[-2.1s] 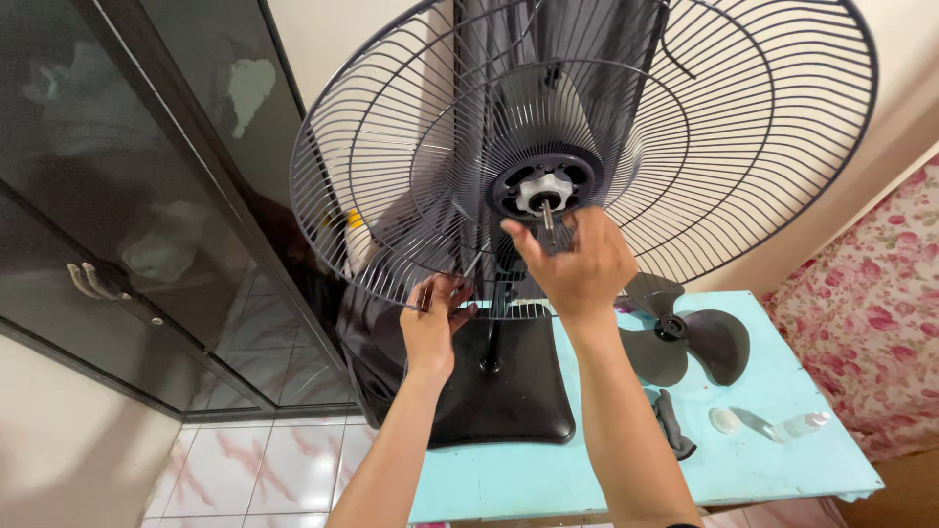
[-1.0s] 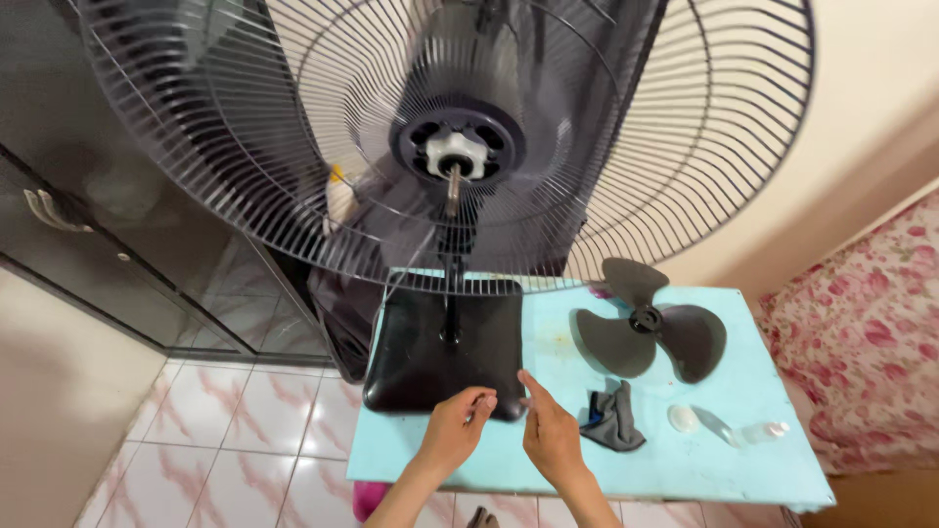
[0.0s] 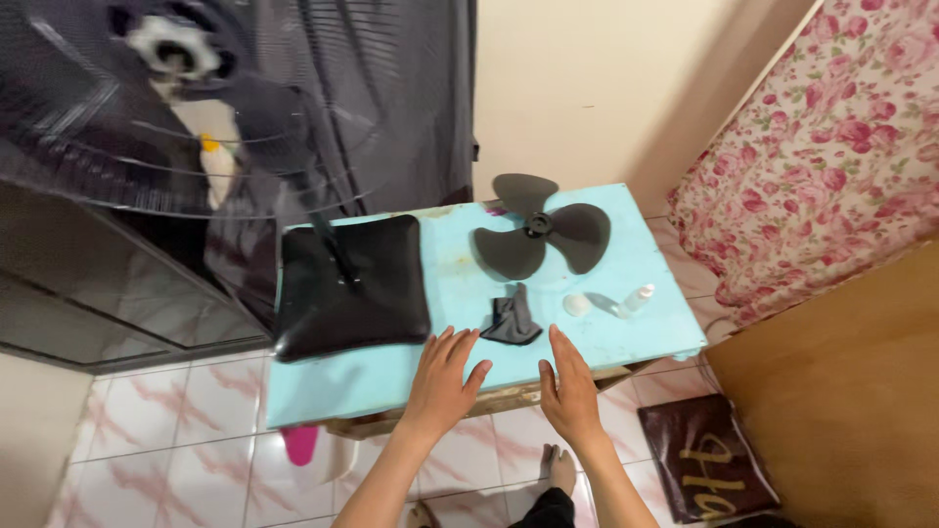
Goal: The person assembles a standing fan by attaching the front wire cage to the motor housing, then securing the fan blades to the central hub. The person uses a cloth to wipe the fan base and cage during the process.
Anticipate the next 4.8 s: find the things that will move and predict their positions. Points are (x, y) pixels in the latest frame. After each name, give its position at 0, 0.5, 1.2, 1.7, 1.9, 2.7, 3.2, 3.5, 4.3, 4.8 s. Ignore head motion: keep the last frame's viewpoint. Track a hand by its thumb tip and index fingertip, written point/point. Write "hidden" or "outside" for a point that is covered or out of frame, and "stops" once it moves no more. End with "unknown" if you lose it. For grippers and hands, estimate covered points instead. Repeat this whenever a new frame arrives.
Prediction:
dark grey cloth: (512, 318) (512, 318) (522, 308) (574, 281) (597, 289) (663, 301) (653, 293) (653, 300) (644, 305) (625, 302)
left hand: (487, 364)/(474, 332) (534, 321)/(516, 308) (532, 316)/(520, 306) (568, 304)/(566, 288) (601, 290)/(592, 270) (647, 262)/(641, 268) (634, 263)/(621, 277) (646, 266)/(637, 267) (624, 263)/(616, 279) (610, 263)/(606, 279)
right hand: (543, 363)/(553, 327) (616, 325)/(618, 301) (603, 329)/(594, 314) (593, 292)/(591, 278) (603, 288)/(600, 280) (656, 276)/(654, 278) (654, 276)/(648, 278) (648, 281)/(644, 282) (646, 285)/(642, 289) (651, 292)/(646, 288)

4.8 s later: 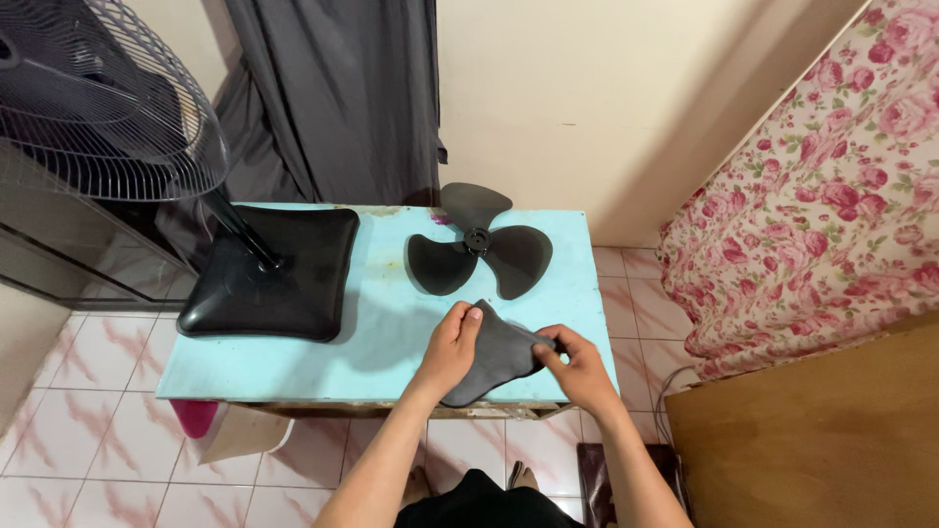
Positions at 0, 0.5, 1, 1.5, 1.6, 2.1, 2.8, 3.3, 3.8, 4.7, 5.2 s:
small clear spray bottle: (550, 332) (550, 332) (555, 335) (519, 358) (518, 358) (516, 372) (517, 387) (518, 384) (526, 390) (524, 384) (521, 370)
left hand: (480, 309)/(480, 325) (473, 322)/(470, 328) (469, 331)/(470, 349) (484, 321)/(493, 326) (486, 321)/(495, 327) (488, 319)/(498, 326) (483, 314)/(494, 326) (486, 316)/(496, 328) (480, 312)/(493, 318) (477, 314)/(494, 319) (487, 316)/(495, 333)
right hand: (534, 346)/(533, 340) (557, 349)/(565, 331) (548, 334)/(559, 324) (517, 349)/(508, 371) (517, 347)/(510, 371) (514, 361)/(506, 384) (514, 364)/(506, 392) (515, 360)/(506, 387) (521, 362)/(512, 389) (521, 358)/(511, 386) (521, 352)/(511, 379)

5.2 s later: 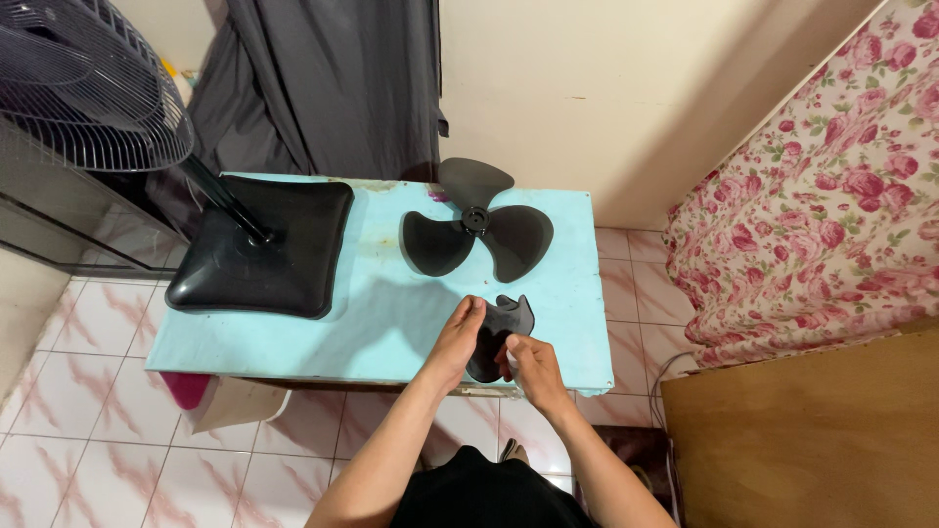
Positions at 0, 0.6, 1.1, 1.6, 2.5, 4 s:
dark grey cloth: (500, 331) (510, 340) (485, 371) (467, 357) (398, 344) (272, 417)
small clear spray bottle: (512, 356) (519, 367) (549, 329) stops
left hand: (479, 300)/(487, 317) (489, 302)/(496, 320) (472, 309)/(476, 335) (472, 340)/(459, 339) (372, 338)/(374, 316) (254, 375)/(272, 376)
right hand: (513, 337)/(502, 364) (521, 353)/(514, 374) (541, 328)/(547, 316) (540, 326)/(561, 300) (446, 340)/(456, 321) (307, 415)/(288, 378)

